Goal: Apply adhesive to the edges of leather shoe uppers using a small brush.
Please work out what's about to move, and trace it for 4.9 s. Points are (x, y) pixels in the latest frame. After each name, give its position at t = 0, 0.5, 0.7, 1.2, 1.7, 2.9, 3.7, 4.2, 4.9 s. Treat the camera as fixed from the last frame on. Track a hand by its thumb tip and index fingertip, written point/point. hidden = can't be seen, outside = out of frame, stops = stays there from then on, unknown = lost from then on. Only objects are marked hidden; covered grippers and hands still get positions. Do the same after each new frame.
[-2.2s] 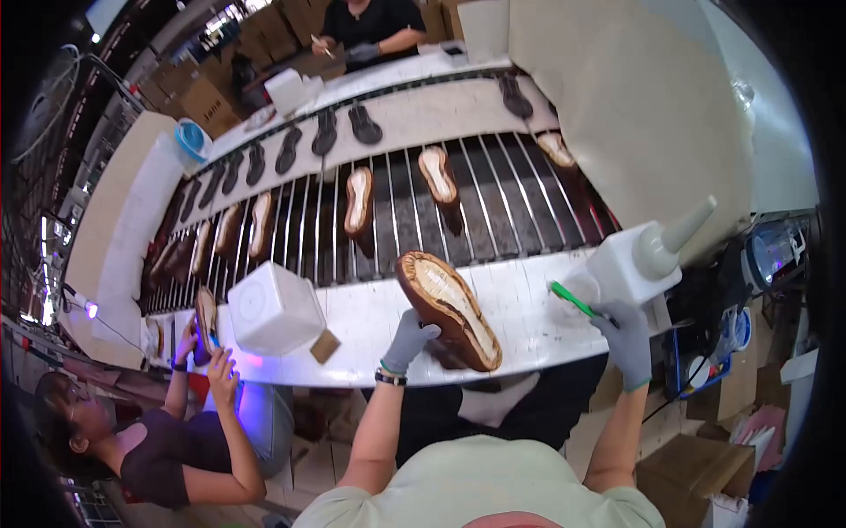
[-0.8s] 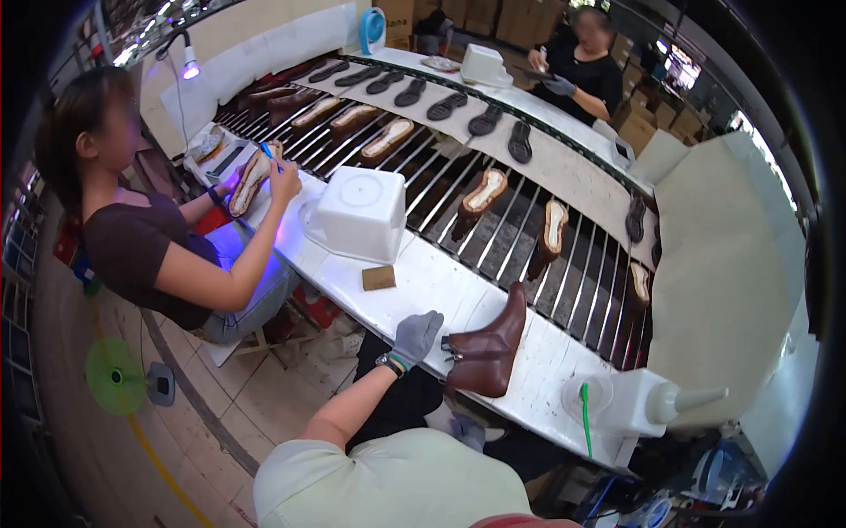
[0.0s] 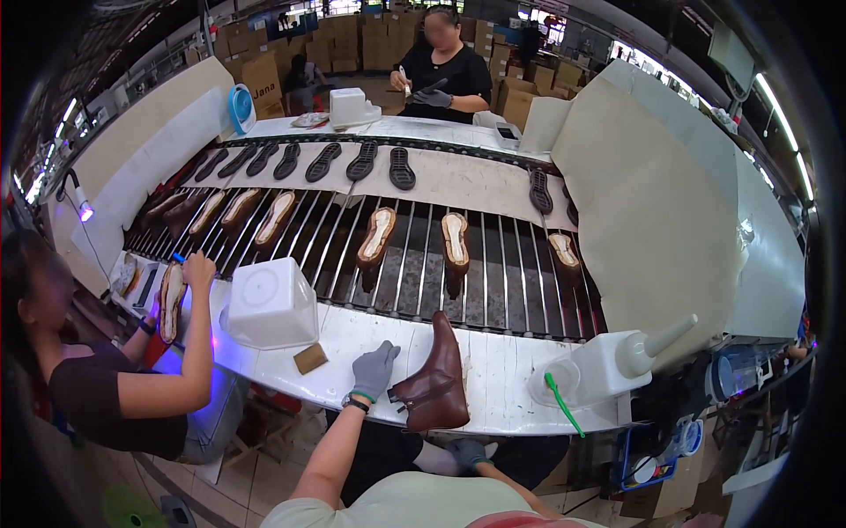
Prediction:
left hand: (395, 349)/(387, 353) (400, 336)/(391, 346) (400, 336)/(391, 347) (401, 336)/(392, 348) (401, 336)/(392, 348) (405, 337)/(394, 348) (407, 337)/(397, 348) (407, 337)/(397, 349) (421, 223)/(427, 206)

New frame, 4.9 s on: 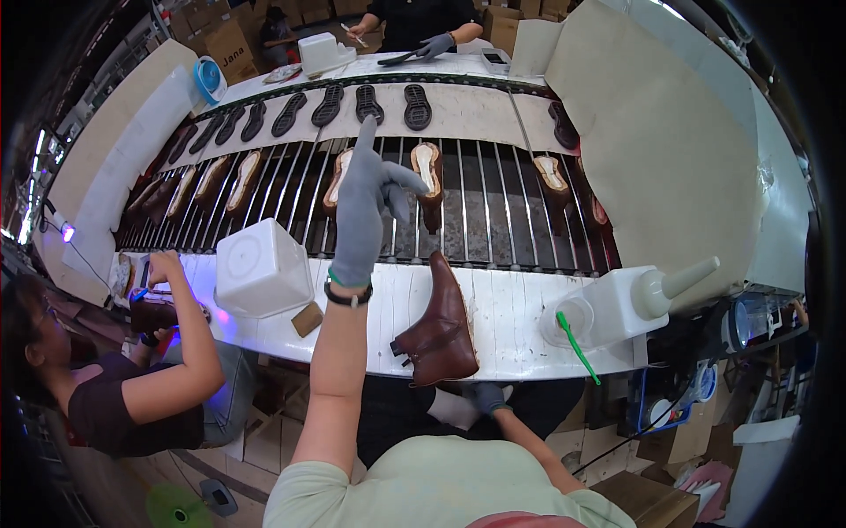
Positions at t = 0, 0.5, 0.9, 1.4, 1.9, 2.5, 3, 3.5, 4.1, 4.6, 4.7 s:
left hand: (366, 159)/(381, 137) (323, 160)/(284, 138) (380, 190)/(356, 163) (400, 285)/(400, 277) (402, 286)/(402, 278) (402, 287)/(404, 280) stops

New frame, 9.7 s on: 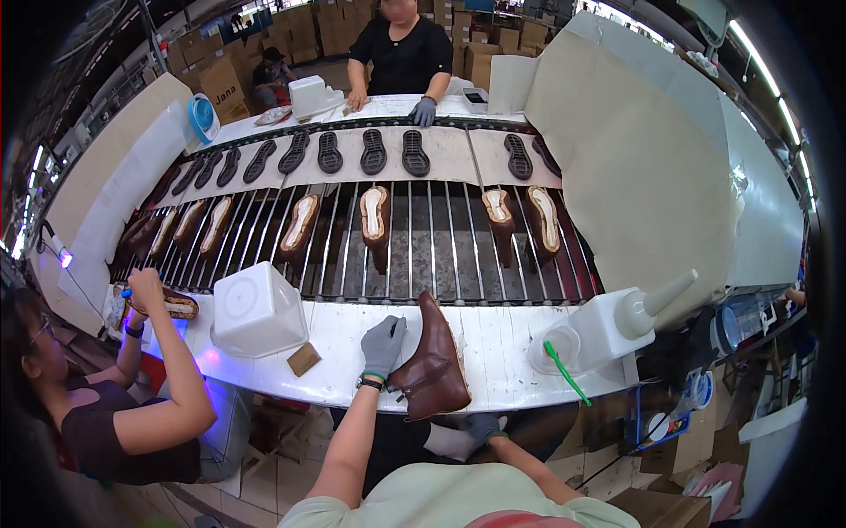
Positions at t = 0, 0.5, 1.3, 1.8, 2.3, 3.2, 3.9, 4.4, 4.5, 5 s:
brown leather ankle boot: (432, 366) (432, 366) (432, 366) (432, 366) (435, 368) (427, 370) (463, 378) (467, 375) (467, 374) (466, 381)
green toothbrush: (566, 374) (566, 374) (566, 374) (566, 374) (566, 374) (560, 378) (502, 364) (504, 315) (508, 309) (508, 346)
left hand: (403, 323)/(398, 328) (401, 324)/(397, 329) (404, 322)/(400, 327) (412, 325)/(408, 321) (441, 339)/(422, 336) (408, 351)/(438, 347) (453, 365)/(457, 353) (474, 387)/(454, 343) (473, 386)/(453, 340) (460, 373)/(462, 349)
right hand: (460, 424)/(463, 422) (463, 423)/(463, 419) (464, 424)/(464, 422) (468, 423)/(466, 418) (511, 420)/(508, 412) (565, 388)/(560, 391) (514, 375)/(506, 362) (511, 331)/(510, 320) (516, 322)/(515, 310) (516, 355)/(507, 344)

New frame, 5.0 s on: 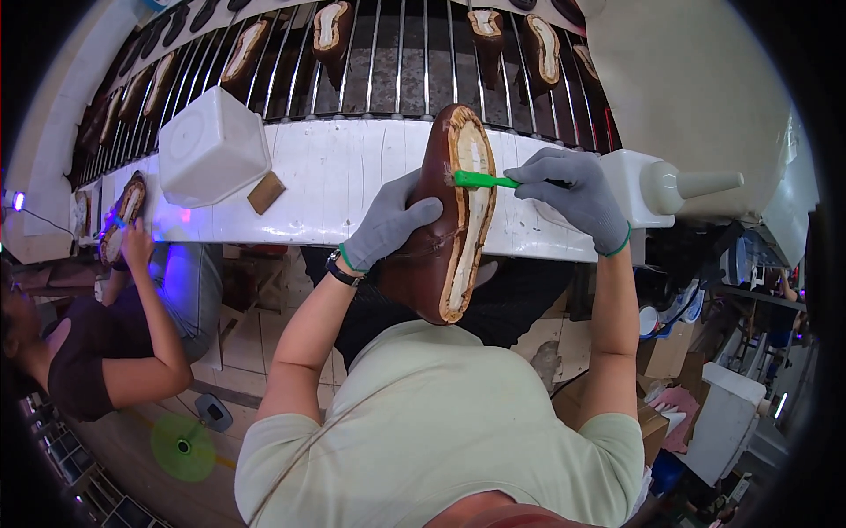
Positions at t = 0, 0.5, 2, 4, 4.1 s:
brown leather ankle boot: (449, 218) (437, 206) (459, 273) (459, 239) (456, 237)
green toothbrush: (505, 182) (494, 234) (508, 241) (506, 210) (504, 208)
left hand: (444, 204)/(448, 175) (426, 179)/(433, 163) (482, 226)/(508, 237) (472, 190)/(490, 198) (468, 183)/(487, 198)
right hand: (520, 193)/(511, 175) (510, 248)/(497, 233) (517, 255)/(507, 234) (532, 233)/(524, 216) (531, 229)/(523, 211)

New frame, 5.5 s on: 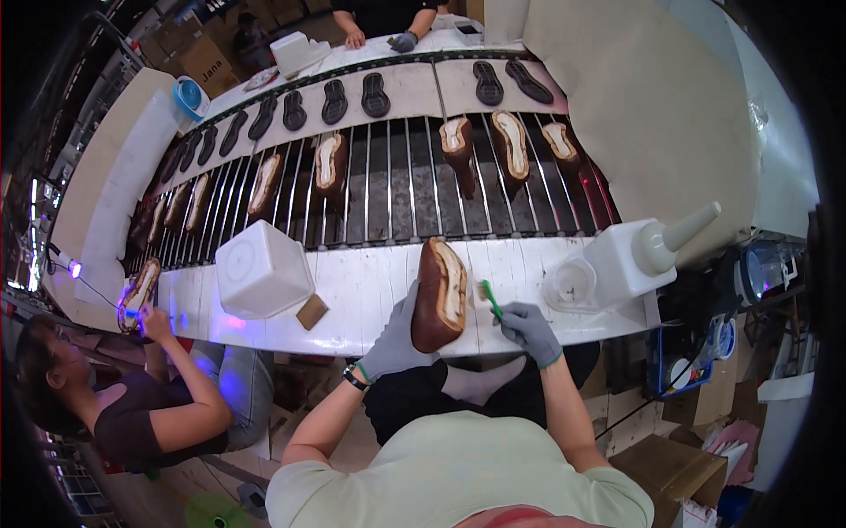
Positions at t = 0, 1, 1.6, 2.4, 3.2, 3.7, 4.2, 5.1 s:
brown leather ankle boot: (439, 294) (393, 163) stops
green toothbrush: (496, 308) (496, 265) (445, 283) (444, 285) (449, 285) (448, 286) (447, 286) (510, 161)
left hand: (436, 349)/(418, 289) (499, 301)/(495, 264) (516, 318)/(518, 284) (514, 310)/(508, 276) (518, 310)/(513, 277) unknown
right hand: (502, 316)/(495, 319) (464, 295)/(455, 270) (425, 288)/(410, 289) stops

